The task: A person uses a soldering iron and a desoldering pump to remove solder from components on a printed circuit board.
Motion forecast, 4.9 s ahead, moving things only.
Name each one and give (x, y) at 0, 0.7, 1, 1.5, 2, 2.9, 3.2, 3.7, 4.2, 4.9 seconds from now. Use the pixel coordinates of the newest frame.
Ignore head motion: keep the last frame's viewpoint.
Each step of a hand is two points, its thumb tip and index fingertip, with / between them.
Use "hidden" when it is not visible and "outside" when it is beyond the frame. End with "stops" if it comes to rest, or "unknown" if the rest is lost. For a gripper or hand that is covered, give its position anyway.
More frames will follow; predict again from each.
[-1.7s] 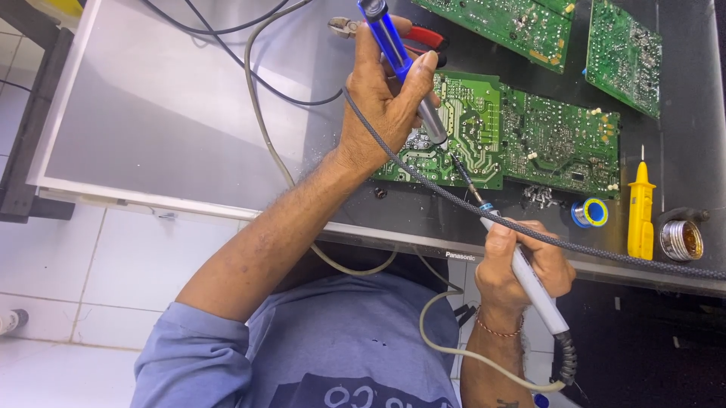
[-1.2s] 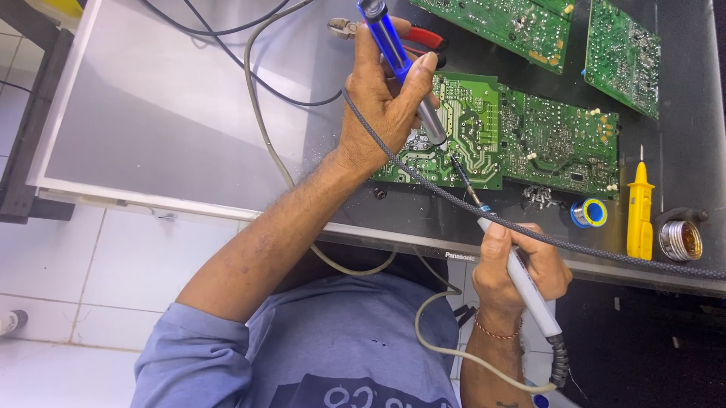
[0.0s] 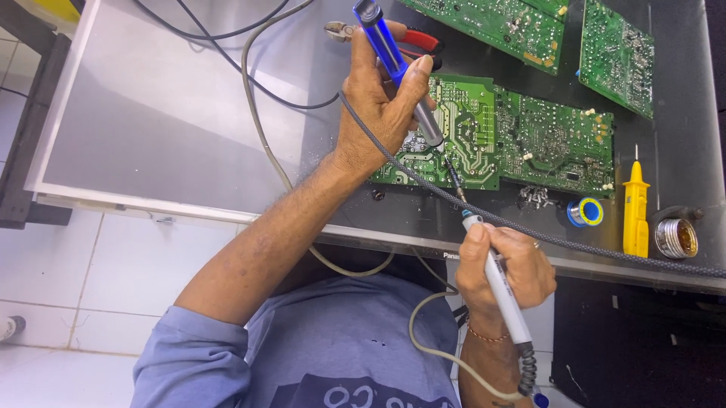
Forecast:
blue and silver desoldering pump: (402, 78) (400, 78) (401, 79) (400, 78) (401, 78) (403, 79) (403, 79) (402, 77) (411, 48) (442, 37)
left hand: (429, 62)/(407, 38) (426, 63)/(407, 38) (427, 63)/(407, 37) (427, 61)/(405, 38) (428, 62)/(407, 38) (428, 61)/(407, 37) (428, 62)/(408, 39) (426, 59)/(408, 36) (431, 15)/outside outside

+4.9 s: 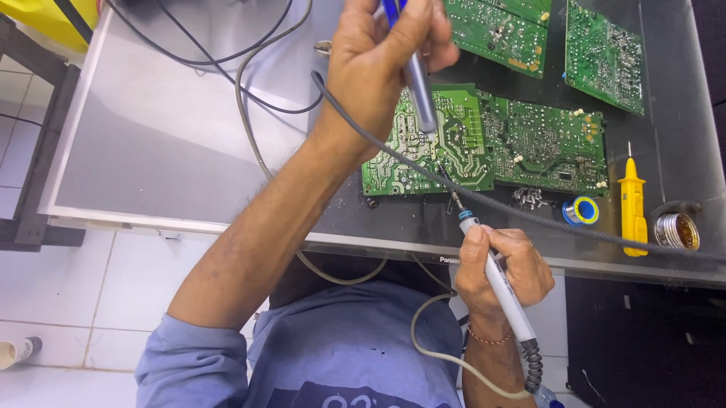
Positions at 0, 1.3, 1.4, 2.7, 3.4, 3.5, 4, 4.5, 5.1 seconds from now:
blue and silver desoldering pump: (411, 52) (441, 55) (447, 68) (418, 84) (401, 73) (405, 78) (404, 83) (409, 82) (414, 77)
gray soldering iron: (491, 267) (496, 267) (496, 268) (497, 268) (511, 271) (512, 268) (515, 259) (515, 263) (528, 258)
left hand: (426, 4)/(429, 2) (475, 21)/(475, 6) (475, 36)/(464, 5) (437, 59)/(417, 55) (414, 45)/(401, 28) (420, 50)/(407, 28) (422, 54)/(409, 36) (427, 56)/(415, 40) (433, 54)/(420, 38)
right hand: (479, 229)/(484, 239) (482, 229)/(490, 233) (482, 228)/(486, 233) (483, 230)/(491, 233) (497, 237)/(506, 239) (494, 231)/(500, 236) (495, 222)/(504, 222) (497, 226)/(503, 228) (506, 226)/(510, 221)

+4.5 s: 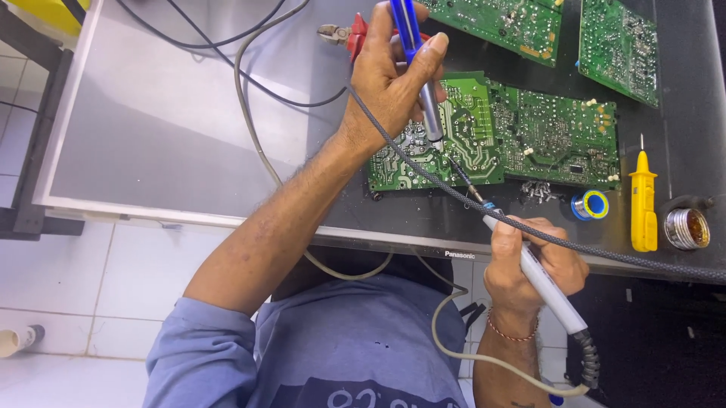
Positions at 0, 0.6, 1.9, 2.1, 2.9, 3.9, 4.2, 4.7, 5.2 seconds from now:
gray soldering iron: (525, 260) (538, 254) (546, 246) (547, 245) (556, 235) (557, 235) (539, 245) (530, 250) (532, 248)
left hand: (440, 42)/(428, 24) (446, 39)/(433, 21) (444, 49)/(427, 3) (446, 48)/(431, 16) (445, 48)/(433, 20) (442, 48)/(427, 11) (442, 47)/(425, 2) (441, 47)/(427, 13) (441, 48)/(426, 9)
right hand: (507, 221)/(513, 224) (516, 221)/(520, 217) (527, 209)/(532, 218) (529, 208)/(531, 222) (535, 198)/(535, 207) (535, 199)/(536, 209) (520, 203)/(522, 217) (514, 211)/(518, 220) (511, 211)/(517, 219)

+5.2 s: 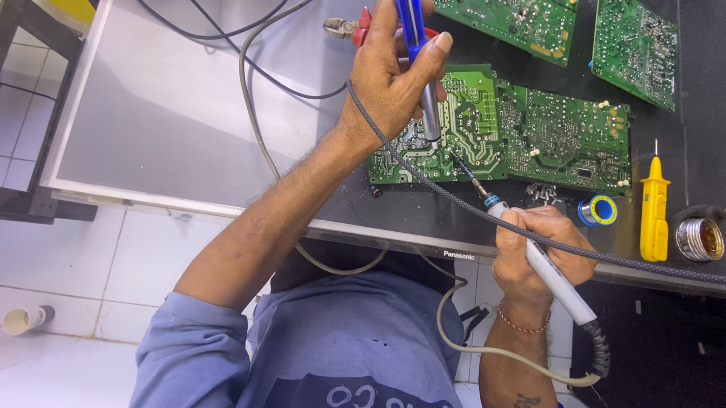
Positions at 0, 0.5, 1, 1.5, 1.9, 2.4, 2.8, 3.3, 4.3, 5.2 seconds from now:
blue and silver desoldering pump: (421, 68) (419, 68) (421, 67) (406, 53) (399, 45) (413, 53) (417, 57) (434, 56) (429, 70) (429, 68)
gray soldering iron: (531, 250) (530, 250) (505, 261) (514, 255) (519, 253) stops
left hand: (443, 41)/(428, 0) (442, 37)/(426, 7) (445, 37)/(431, 13) (423, 7)/outside outside/(420, 5) outside/(447, 21) (426, 6)/(435, 22) (459, 8)/outside (455, 38)/(441, 3) (457, 38)/(441, 15)
right hand: (511, 212)/(518, 220) (509, 211)/(517, 219) (485, 217)/(494, 227) (498, 218)/(506, 221) (500, 215)/(509, 220) (503, 213)/(511, 216) (501, 217)/(510, 223) (503, 211)/(510, 217) (507, 212)/(514, 221) (502, 211)/(509, 217)

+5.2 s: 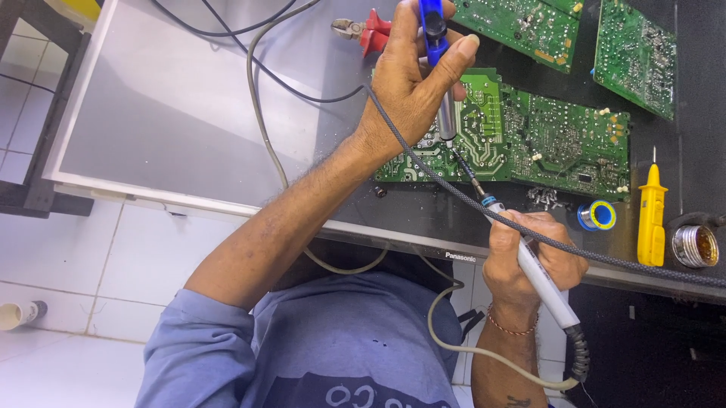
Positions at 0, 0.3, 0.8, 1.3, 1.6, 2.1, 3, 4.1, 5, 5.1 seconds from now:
blue and silver desoldering pump: (439, 70) (440, 70) (441, 71) (442, 71) (441, 71) (441, 67) (460, 72) (446, 72) (438, 72) (433, 70)
gray soldering iron: (523, 253) (520, 252) (530, 245) (532, 242) (533, 244) stops
left hand: (469, 42)/(453, 19) (470, 43)/(454, 17) (473, 43)/(456, 21) (471, 45)/(454, 21) (470, 45)/(454, 23) (471, 43)/(454, 10) (490, 37)/outside (471, 53)/outside (459, 48)/(439, 36) (452, 44)/(435, 38)
right hand: (506, 213)/(512, 220) (505, 211)/(512, 216) (513, 198)/(516, 214) (512, 196)/(519, 214) (512, 200)/(521, 214) (513, 200)/(519, 214) stops

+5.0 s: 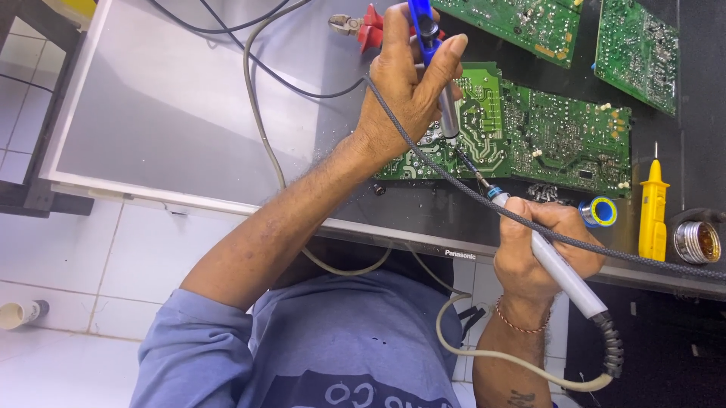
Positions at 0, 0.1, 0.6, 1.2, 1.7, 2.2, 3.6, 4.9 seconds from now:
blue and silver desoldering pump: (436, 68) (431, 66) (416, 47) (426, 61) (424, 61) (420, 58) (443, 71) (429, 82)
left hand: (458, 43)/(437, 31) (450, 39)/(433, 33) (426, 13)/outside (448, 35)/(431, 22) (445, 37)/(427, 19) (431, 10)/(439, 27) (457, 26)/(483, 63) (449, 50)/(427, 12)

